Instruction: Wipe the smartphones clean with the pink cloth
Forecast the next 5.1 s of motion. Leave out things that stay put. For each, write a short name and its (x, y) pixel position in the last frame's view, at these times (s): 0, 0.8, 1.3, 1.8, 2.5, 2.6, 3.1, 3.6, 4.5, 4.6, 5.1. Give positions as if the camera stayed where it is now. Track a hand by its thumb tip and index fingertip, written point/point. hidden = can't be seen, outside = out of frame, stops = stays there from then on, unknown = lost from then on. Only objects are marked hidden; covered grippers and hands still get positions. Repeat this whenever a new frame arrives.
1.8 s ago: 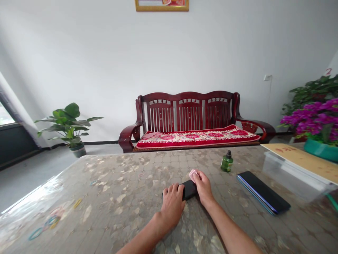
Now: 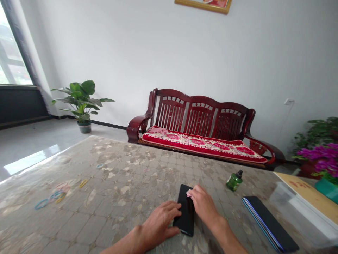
small pink cloth: (190, 193) (185, 188) (181, 185) (181, 190) (188, 187) (188, 192) (188, 188) (182, 185) (184, 188) (184, 185) (188, 189)
right hand: (193, 195)/(187, 198) (188, 189)/(184, 192) (184, 186)/(181, 190) (184, 191)/(181, 194) (191, 187)/(188, 190) (191, 193)/(187, 195) (190, 189)/(187, 192) (184, 186)/(182, 190) (186, 188)/(183, 191) (186, 186)/(184, 189) (190, 190)/(187, 193)

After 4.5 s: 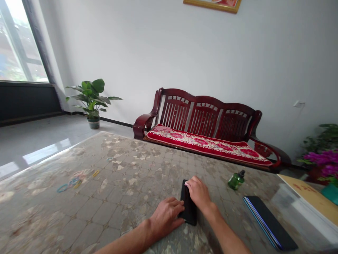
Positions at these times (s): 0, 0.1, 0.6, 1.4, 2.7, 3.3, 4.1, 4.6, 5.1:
black smartphone: (188, 202) (188, 202) (188, 201) (186, 201) (188, 201) (189, 201) (188, 202) (186, 197) (182, 197)
small pink cloth: (186, 183) (187, 181) (191, 185) (183, 193) (189, 192) (191, 189) (201, 187) (201, 187) (195, 193)
left hand: (182, 222)/(185, 213) (183, 222)/(185, 213) (183, 220)/(185, 213) (183, 221)/(185, 215) (182, 222)/(185, 214) (181, 218)/(184, 214) (179, 200)/(196, 191) (173, 205)/(177, 189) (172, 208)/(176, 189)
right hand: (189, 183)/(186, 186) (189, 181)/(187, 185) (193, 186)/(190, 188) (185, 192)/(183, 196) (192, 191)/(189, 195) (191, 190)/(188, 192) (204, 185)/(201, 183) (203, 186)/(201, 184) (198, 193)/(193, 194)

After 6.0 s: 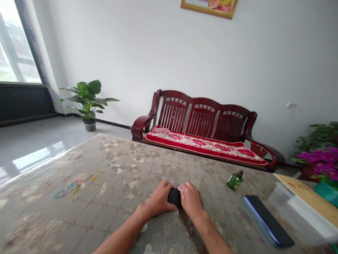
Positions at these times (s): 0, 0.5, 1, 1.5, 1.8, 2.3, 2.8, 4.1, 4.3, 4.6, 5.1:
black smartphone: (179, 198) (181, 198) (182, 197) (183, 197) (184, 198) (182, 198) (181, 197) (184, 195) (185, 195) (184, 195) (185, 191)
small pink cloth: (180, 189) (184, 193) (185, 198) (189, 199) (194, 200) (187, 192) (179, 191) (193, 201) (198, 199) (192, 201) (183, 199)
left hand: (173, 208)/(174, 193) (173, 208)/(174, 192) (173, 207)/(175, 192) (172, 207)/(175, 191) (172, 207)/(175, 191) (172, 207)/(175, 191) (172, 206)/(175, 189) (175, 204)/(176, 188) (175, 204)/(175, 189) (175, 204)/(176, 188) (176, 200)/(175, 186)
right hand: (183, 189)/(179, 192) (188, 194)/(184, 196) (190, 198)/(185, 201) (193, 200)/(188, 202) (196, 200)/(192, 202) (188, 192)/(185, 195) (184, 191)/(180, 194) (196, 202)/(192, 205) (199, 201)/(195, 204) (195, 203)/(190, 205) (188, 200)/(184, 203)

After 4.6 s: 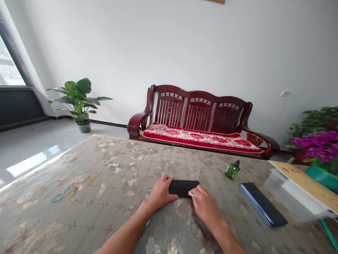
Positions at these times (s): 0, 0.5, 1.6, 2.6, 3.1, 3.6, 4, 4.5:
black smartphone: (184, 188) (184, 184) (184, 183) (183, 181) (181, 179) (183, 183) (183, 180) (183, 180)
small pink cloth: (191, 193) (183, 192) (189, 188) (193, 183) (188, 182) (190, 180) (183, 192) (182, 190)
right hand: (194, 194)/(190, 196) (187, 193)/(183, 196) (194, 189)/(190, 193) (198, 183)/(194, 186) (192, 183)/(188, 186) (195, 181)/(190, 182) (185, 190)/(183, 192) (185, 189)/(182, 190)

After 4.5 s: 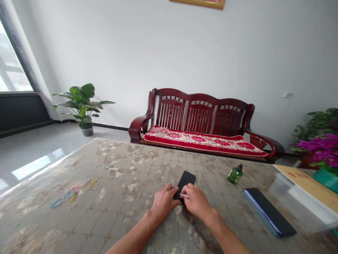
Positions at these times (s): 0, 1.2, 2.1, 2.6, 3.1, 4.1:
black smartphone: (184, 185) (186, 188) (183, 190) stops
small pink cloth: (183, 195) (187, 182) (181, 179) (178, 177) (180, 177) (183, 177)
left hand: (177, 201)/(179, 192) (179, 202)/(181, 202) (181, 205)/(183, 208) (183, 206)/(184, 209) (182, 206)/(183, 209) (182, 205)/(184, 207)
right hand: (186, 194)/(183, 195) (190, 182)/(187, 184) (184, 179)/(181, 181) (181, 176)/(179, 178) (182, 175)/(180, 178) (187, 176)/(184, 178)

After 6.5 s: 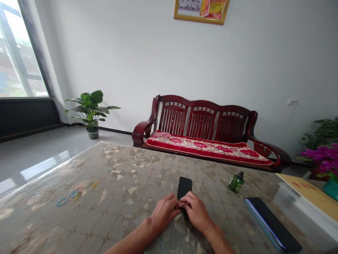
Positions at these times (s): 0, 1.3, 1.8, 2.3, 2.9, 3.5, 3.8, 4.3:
small pink cloth: (182, 206) (199, 191) (192, 194) (194, 189) (189, 186) (190, 190) (178, 197) (178, 203)
left hand: (176, 210)/(177, 211) (177, 202)/(177, 186) (170, 203)/(173, 186) (171, 204)/(173, 187) (170, 204)/(174, 188) (171, 202)/(175, 187) stops
right hand: (184, 202)/(181, 206) (199, 191)/(197, 190) (194, 195)/(189, 196) (196, 188)/(192, 192) (192, 185)/(187, 188) (192, 189)/(188, 192) (182, 196)/(177, 200) (182, 200)/(178, 207)

